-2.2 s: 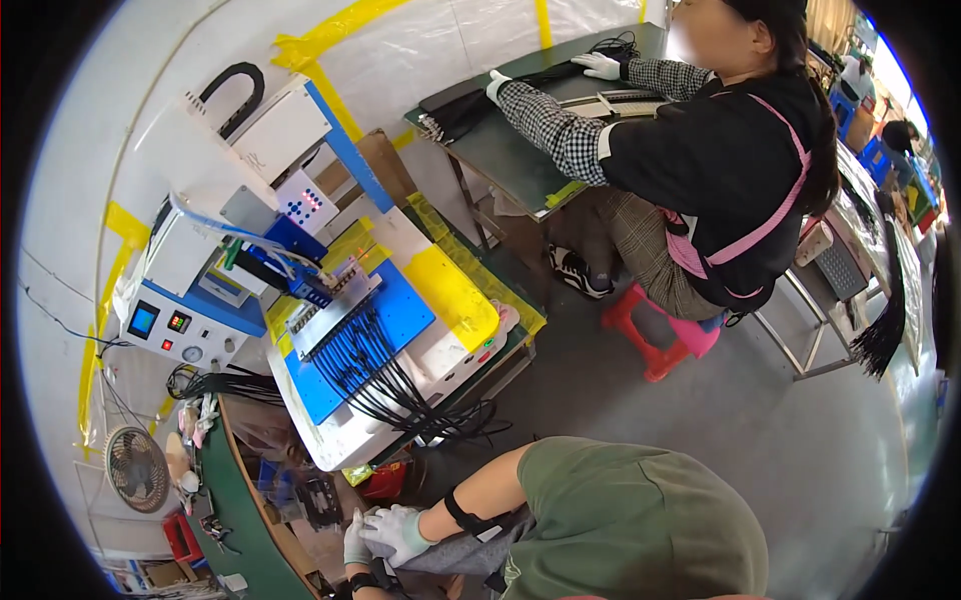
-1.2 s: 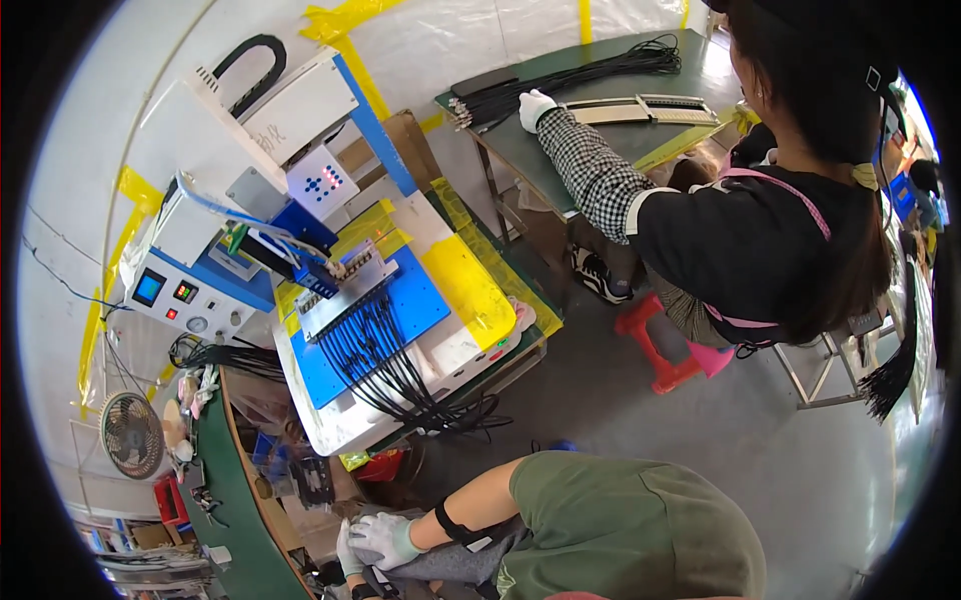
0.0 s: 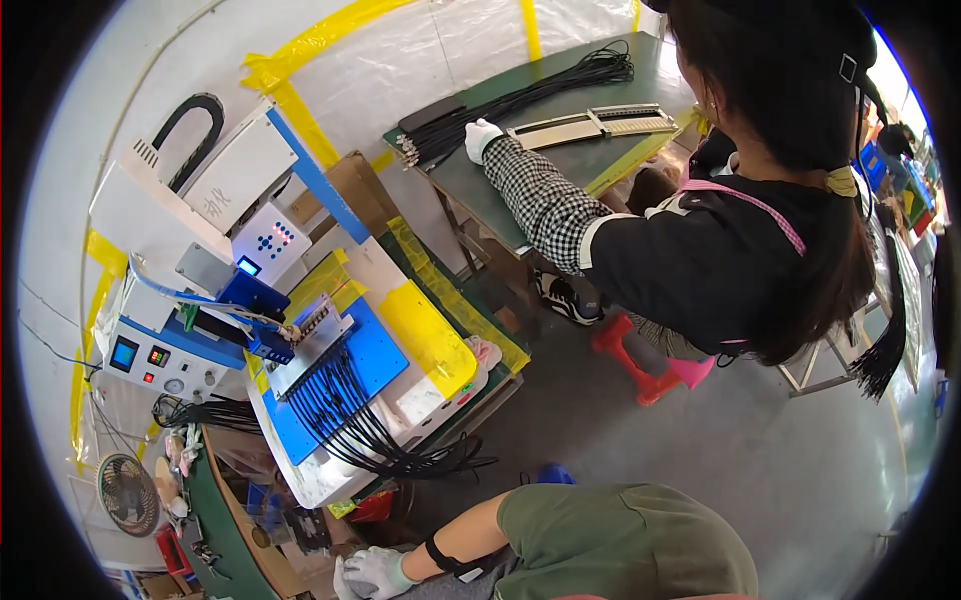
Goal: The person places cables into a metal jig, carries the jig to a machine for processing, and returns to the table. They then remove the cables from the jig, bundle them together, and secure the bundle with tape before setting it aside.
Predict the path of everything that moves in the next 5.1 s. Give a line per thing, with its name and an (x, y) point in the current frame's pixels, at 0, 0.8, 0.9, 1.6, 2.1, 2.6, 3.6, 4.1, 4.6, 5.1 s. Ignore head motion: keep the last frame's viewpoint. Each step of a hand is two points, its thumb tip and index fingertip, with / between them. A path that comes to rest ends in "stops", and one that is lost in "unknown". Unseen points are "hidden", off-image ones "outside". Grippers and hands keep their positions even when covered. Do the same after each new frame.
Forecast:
right hand: (373, 599)/(349, 576) (379, 596)/(351, 577) (379, 596)/(351, 577) (382, 597)/(354, 580) outside/(357, 588) outside/(357, 594) (381, 594)/(350, 573) (383, 595)/(351, 574) outside/(352, 587) outside/(354, 583)

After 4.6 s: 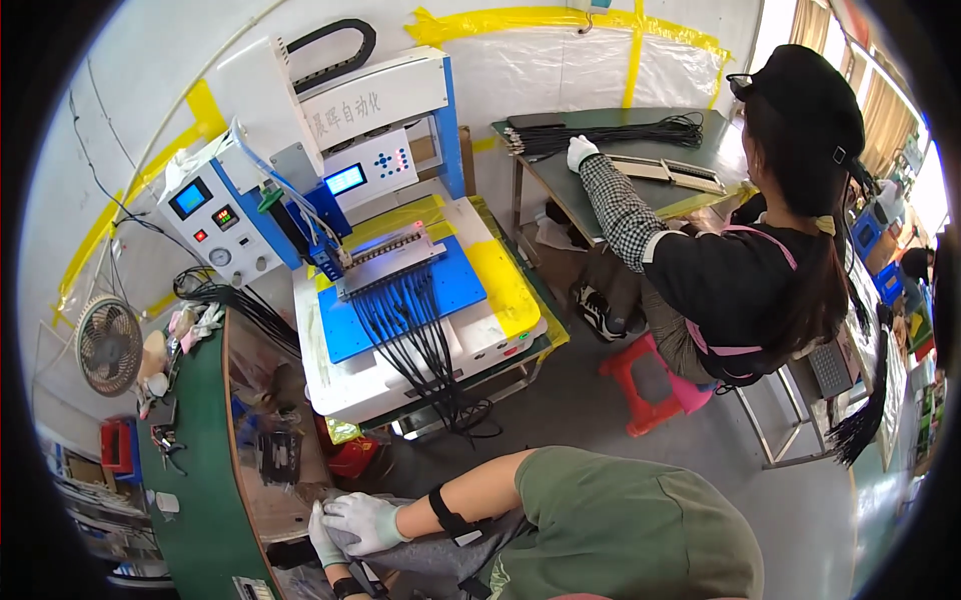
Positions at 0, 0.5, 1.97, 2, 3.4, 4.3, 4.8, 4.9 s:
left hand: (315, 501)/(329, 499) (314, 497)/(332, 493) (331, 489)/(341, 483) (328, 494)/(338, 488) outside outside outside outside

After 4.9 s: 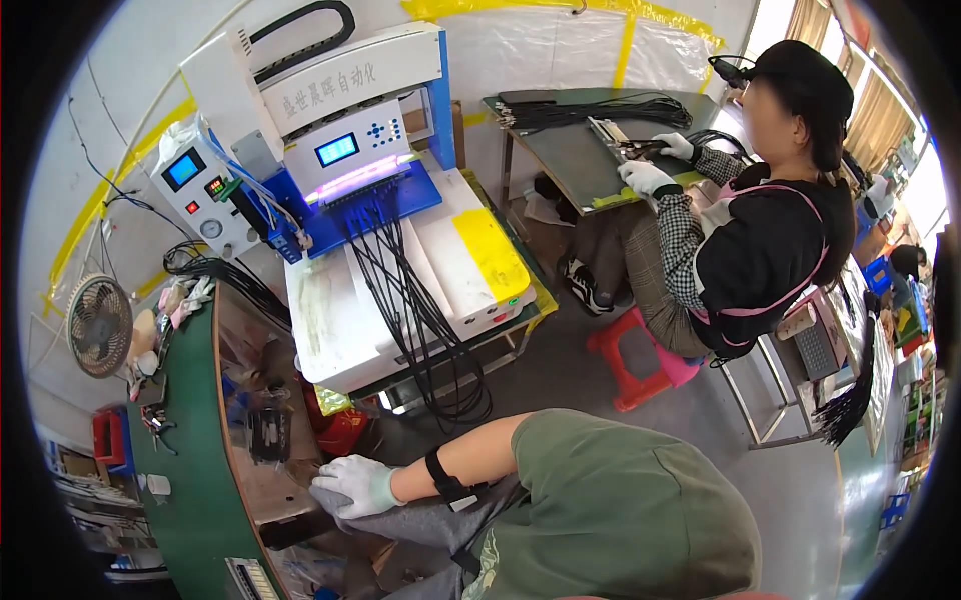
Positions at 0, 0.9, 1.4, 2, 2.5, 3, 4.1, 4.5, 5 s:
hinged metal cable jig: (254, 582) (254, 582) (254, 582) (254, 582) (254, 582) (254, 582) (254, 582) outside hidden
right hand: (346, 511)/(318, 477) (344, 521)/(313, 488) (344, 537)/(310, 505) (345, 527)/(314, 495) (344, 522)/(315, 490) (345, 519)/(316, 486) (345, 510)/(316, 476) (345, 515)/(322, 484) (352, 502)/(323, 470)

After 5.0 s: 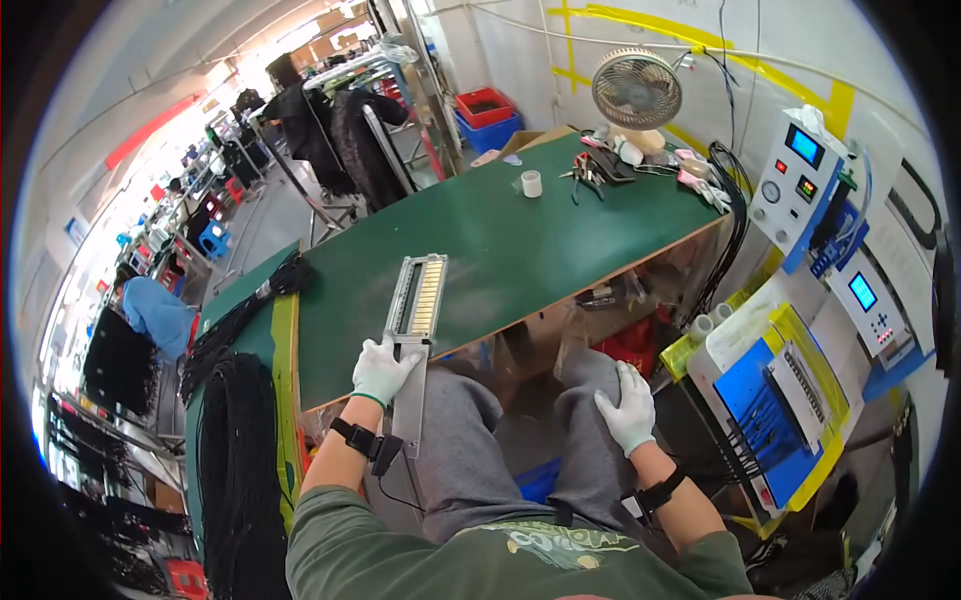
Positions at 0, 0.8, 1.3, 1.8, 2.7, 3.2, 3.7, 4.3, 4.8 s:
hinged metal cable jig: (410, 342) (459, 359) (477, 350) (383, 326) (403, 364) (405, 364) (409, 363) stops
left hand: (414, 356)/(386, 339) (394, 341)/(380, 307) (406, 343)/(404, 309) (400, 348)/(397, 324) (328, 393)/(297, 372) (244, 395)/(237, 399) (223, 377)/(221, 381) (221, 383)/(225, 387) (216, 393)/(222, 390)
right hand: (596, 396)/(620, 363) (577, 388)/(604, 355) (783, 488)/(757, 459) (749, 594)/outside (431, 313)/(425, 286) (428, 317)/(421, 290) unknown

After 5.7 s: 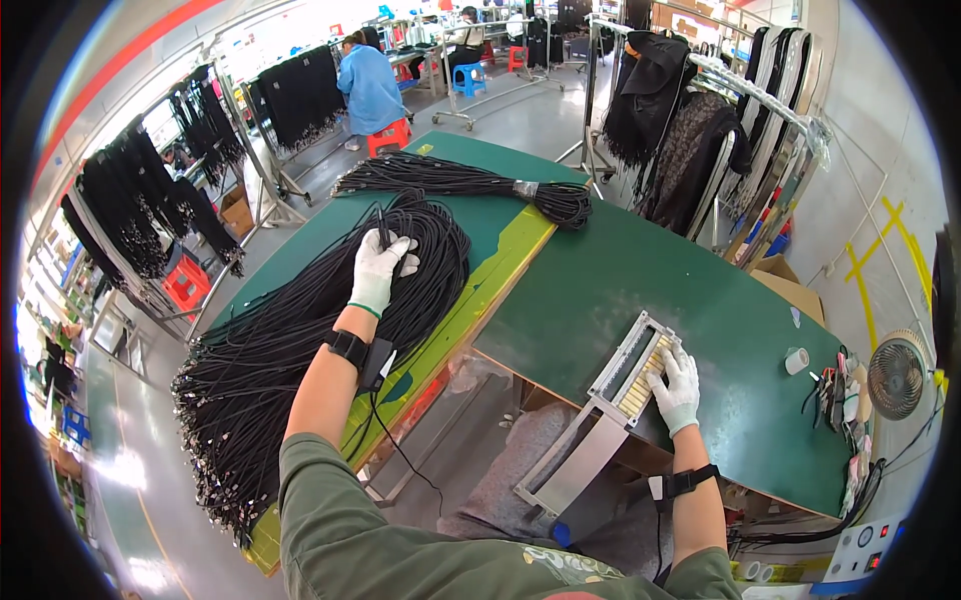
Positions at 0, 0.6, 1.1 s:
handful of black cables: (311, 294) (301, 293) (333, 340)
left hand: (404, 237)/(396, 237) (380, 222)/(382, 233) (474, 386)/(453, 366)

